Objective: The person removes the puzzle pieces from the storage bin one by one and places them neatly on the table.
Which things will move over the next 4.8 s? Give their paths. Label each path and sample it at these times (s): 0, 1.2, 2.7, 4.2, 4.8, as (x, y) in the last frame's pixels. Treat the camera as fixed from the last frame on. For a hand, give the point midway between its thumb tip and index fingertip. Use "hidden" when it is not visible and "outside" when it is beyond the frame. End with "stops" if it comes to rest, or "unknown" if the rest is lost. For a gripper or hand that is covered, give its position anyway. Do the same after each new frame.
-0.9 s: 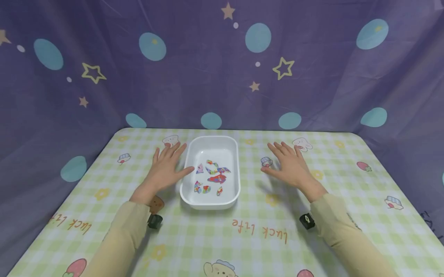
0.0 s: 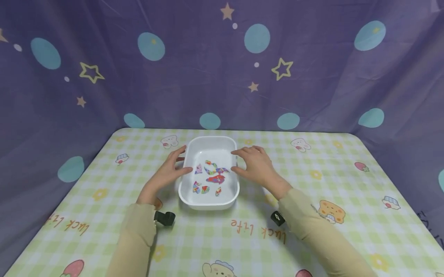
large red puzzle piece: (216, 178) (214, 179) (216, 168) (244, 151) (256, 153)
right hand: (227, 161) (209, 182) (214, 172) (240, 153) (251, 155)

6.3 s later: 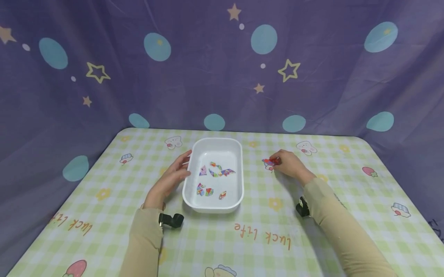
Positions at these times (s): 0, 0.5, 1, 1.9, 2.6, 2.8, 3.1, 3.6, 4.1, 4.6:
right hand: (267, 163) (267, 164) (265, 160) (242, 156) (221, 163) (219, 166) (218, 168) (217, 171) stops

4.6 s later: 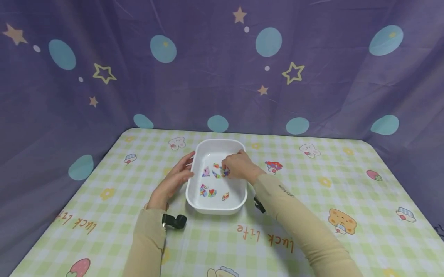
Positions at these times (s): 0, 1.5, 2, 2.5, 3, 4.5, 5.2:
purple puzzle piece with yellow tip: (227, 172) (227, 168) (231, 163) (238, 159) (249, 155) (287, 161) (291, 164)
right hand: (222, 174) (223, 171) (225, 165) (231, 160) (241, 157) (278, 162) (283, 164)

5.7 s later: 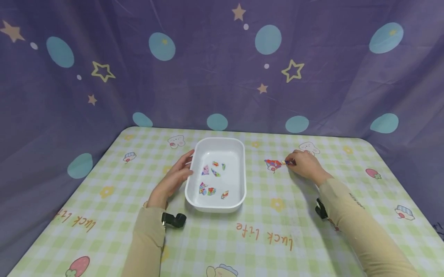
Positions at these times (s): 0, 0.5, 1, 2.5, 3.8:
right hand: (282, 163) (282, 162) (269, 161) (224, 181) (219, 196)

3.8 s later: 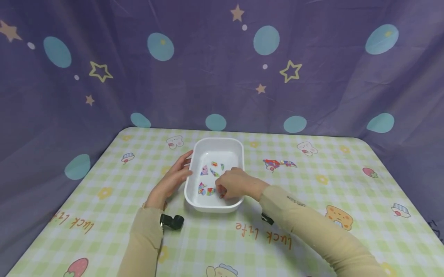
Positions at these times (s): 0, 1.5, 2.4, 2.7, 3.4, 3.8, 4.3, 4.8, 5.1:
small orange oval puzzle piece: (223, 192) (235, 173) (259, 166) (266, 163) (283, 162) (293, 161) (300, 163) stops
right hand: (218, 196) (231, 175) (253, 167) (260, 165) (276, 164) (286, 164) (293, 164) stops

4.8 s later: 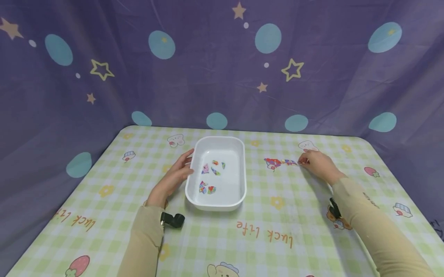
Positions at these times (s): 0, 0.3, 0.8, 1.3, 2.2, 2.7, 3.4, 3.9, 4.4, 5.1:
round red and green puzzle piece: (212, 189) (212, 189) (212, 189) (212, 189) (212, 189) (212, 189) (212, 188) (213, 187) (218, 180) (236, 165)
right hand: (296, 164) (295, 164) (286, 159) (256, 158) (218, 168) (207, 187) (206, 193) (207, 192) (210, 185) (228, 167)

